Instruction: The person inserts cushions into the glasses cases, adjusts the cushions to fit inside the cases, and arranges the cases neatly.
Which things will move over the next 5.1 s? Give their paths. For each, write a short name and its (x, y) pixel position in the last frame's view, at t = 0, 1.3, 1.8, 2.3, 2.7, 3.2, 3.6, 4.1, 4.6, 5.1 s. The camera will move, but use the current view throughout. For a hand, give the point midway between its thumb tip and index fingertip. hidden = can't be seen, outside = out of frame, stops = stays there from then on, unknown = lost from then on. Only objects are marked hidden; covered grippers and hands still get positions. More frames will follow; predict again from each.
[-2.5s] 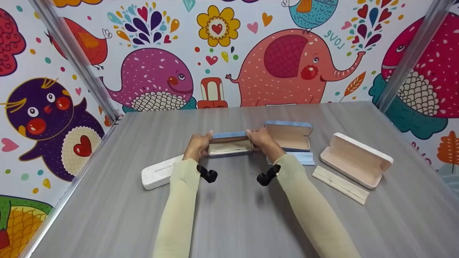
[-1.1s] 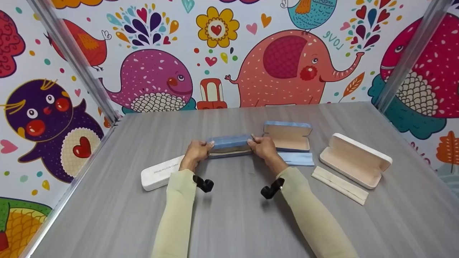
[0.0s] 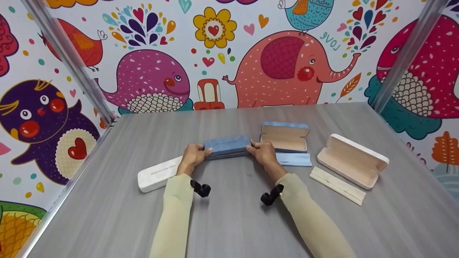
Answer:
left hand: (210, 153) (207, 151) (206, 148) (208, 142) (225, 145) (244, 155) (254, 157) (263, 156) (266, 159) (266, 164)
right hand: (248, 147) (248, 148) (248, 147) (256, 144) (271, 143) (289, 146) (300, 150) (305, 154) (305, 157) (306, 161)

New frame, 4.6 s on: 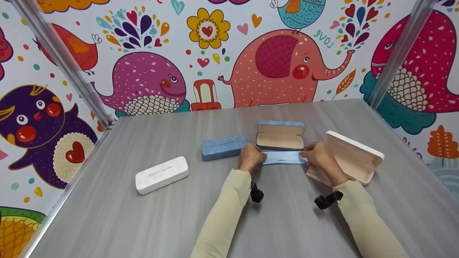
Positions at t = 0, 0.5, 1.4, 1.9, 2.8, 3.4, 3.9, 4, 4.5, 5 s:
light blue folded cloth: (283, 157) (285, 158) (281, 152) (281, 147) (280, 139) stops
left hand: (263, 158) (263, 162) (261, 151) (261, 145) (260, 137) (256, 138) (257, 136) (256, 133) (259, 125) (261, 126)
right hand: (302, 155) (302, 159) (298, 151) (296, 148) (298, 140) (297, 142) (302, 141) (306, 138) (304, 127) (303, 128)

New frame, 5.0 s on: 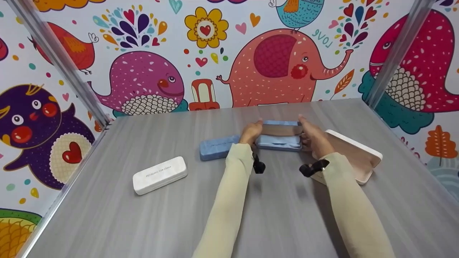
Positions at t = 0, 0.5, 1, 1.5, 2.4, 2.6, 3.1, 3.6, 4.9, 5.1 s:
left hand: (260, 126) (260, 125) (260, 128) (260, 130) (260, 136) (259, 137) (258, 138) (257, 140) (258, 143) (258, 143)
right hand: (302, 127) (301, 126) (300, 127) (301, 130) (296, 133) (297, 134) (296, 137) (296, 140) (297, 144) (297, 145)

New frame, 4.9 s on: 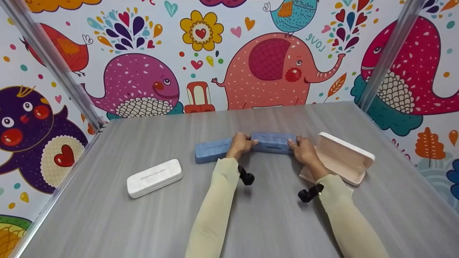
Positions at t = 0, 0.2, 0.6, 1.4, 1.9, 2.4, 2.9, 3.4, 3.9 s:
left hand: (253, 145) (253, 146) (253, 147) (254, 147) (254, 143) (255, 135) (260, 139) (283, 159) (300, 170)
right hand: (291, 146) (292, 147) (290, 147) (291, 144) (291, 143) (295, 138) (303, 143) (318, 161) (334, 178)

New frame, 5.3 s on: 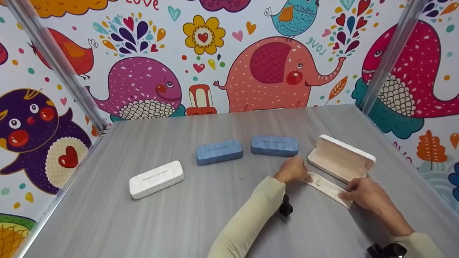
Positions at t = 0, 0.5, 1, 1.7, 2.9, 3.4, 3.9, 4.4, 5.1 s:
cream folded cloth: (328, 188) (332, 180) (334, 173) (335, 166) (337, 168) stops
left hand: (307, 181) (312, 173) (315, 166) (315, 158) (314, 152) (318, 145) (320, 139) (323, 140) (322, 143)
right hand: (342, 198) (345, 190) (343, 183) (346, 173) (349, 175) (357, 171) unknown

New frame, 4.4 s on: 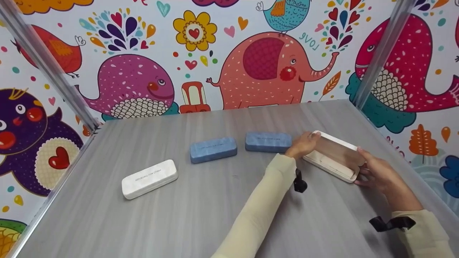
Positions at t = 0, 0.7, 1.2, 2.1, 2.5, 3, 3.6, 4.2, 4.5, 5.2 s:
left hand: (317, 136) (316, 139) (314, 139) (313, 144) (311, 145) (310, 147) (308, 151) stops
right hand: (364, 156) (363, 156) (361, 159) (357, 162) (354, 164) (355, 164) (354, 166) stops

